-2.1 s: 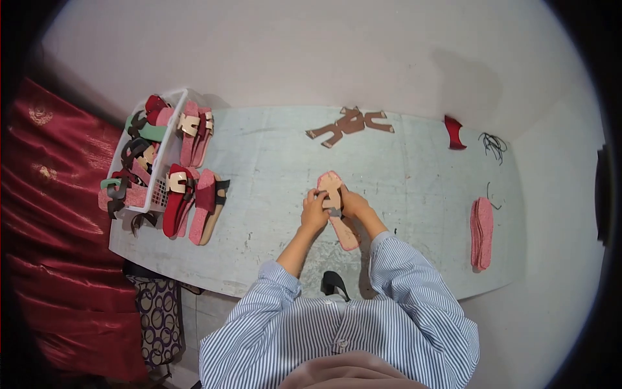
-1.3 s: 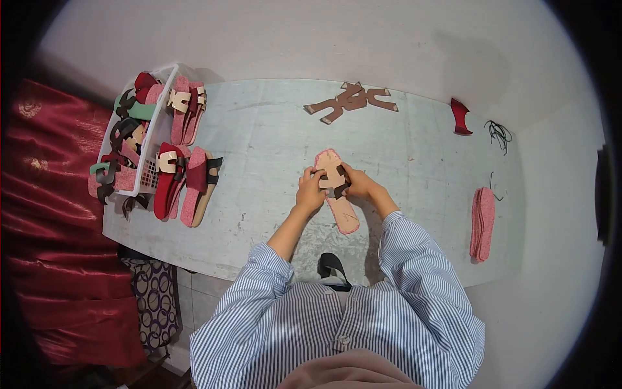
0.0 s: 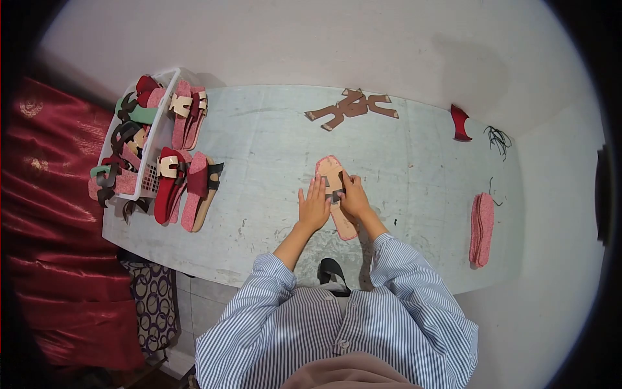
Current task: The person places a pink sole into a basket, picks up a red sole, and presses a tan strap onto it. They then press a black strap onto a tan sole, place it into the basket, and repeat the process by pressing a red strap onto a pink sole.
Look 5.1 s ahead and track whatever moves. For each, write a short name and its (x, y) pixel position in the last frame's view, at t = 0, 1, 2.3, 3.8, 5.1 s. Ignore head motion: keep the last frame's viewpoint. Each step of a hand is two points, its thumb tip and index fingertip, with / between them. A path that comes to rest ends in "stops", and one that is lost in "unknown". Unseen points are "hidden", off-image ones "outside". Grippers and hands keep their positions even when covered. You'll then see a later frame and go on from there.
pink sole with tan underside: (336, 198) (334, 197) (276, 212) (281, 203) (277, 209)
black H-shaped strap: (337, 191) (334, 178) (274, 193) (287, 193) (282, 196)
left hand: (327, 199)/(321, 178) (333, 192)/(323, 174) (270, 186)/(276, 187) (273, 176)/(283, 178) (265, 177)/(274, 179)
right hand: (340, 193)/(344, 171) (337, 192)/(339, 170) (282, 196)/(292, 182) (298, 187)/(299, 180) (291, 191)/(292, 184)

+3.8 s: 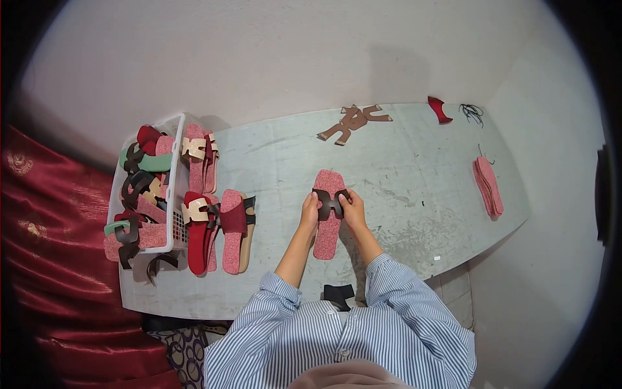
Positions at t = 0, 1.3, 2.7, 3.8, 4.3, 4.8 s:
pink sole with tan underside: (328, 215) (323, 223) (311, 222) (241, 147) (239, 158) (242, 152)
black H-shaped strap: (330, 204) (325, 210) (310, 206) (240, 135) (237, 143) (242, 136)
left hand: (313, 192)/(323, 193) (305, 196)/(312, 197) (290, 199)/(296, 200) (228, 133)/(230, 129) (229, 146)/(229, 145) (236, 138)/(226, 135)
right hand: (339, 195)/(338, 190) (332, 203)/(331, 196) (317, 200)/(315, 197) (247, 129)/(248, 128) (242, 138)/(247, 137) (250, 138)/(254, 134)

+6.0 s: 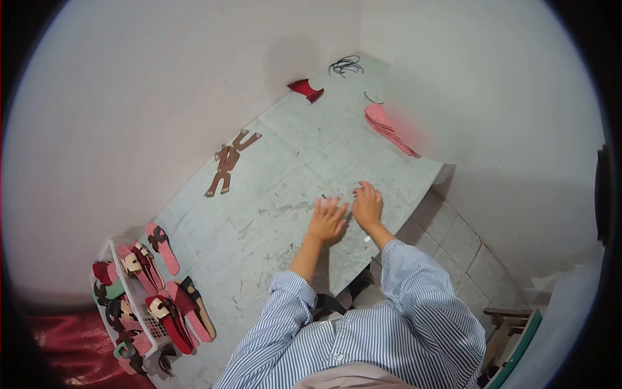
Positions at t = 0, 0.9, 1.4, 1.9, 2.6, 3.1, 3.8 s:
pink sole with tan underside: (391, 127) (393, 125) (389, 117) (305, 159) (269, 205) (273, 205) (272, 210)
left hand: (344, 220)/(344, 202) (387, 168)/(383, 153) (389, 168)/(381, 152) (324, 175)/(321, 175) (277, 216)/(273, 214) (274, 217)/(273, 212) (227, 214)/(229, 214)
right hand: (359, 200)/(356, 194) (407, 143)/(413, 134) (404, 136)/(411, 130) (329, 165)/(321, 174) (294, 206)/(290, 214) (293, 214)/(291, 211) (288, 213)/(296, 214)

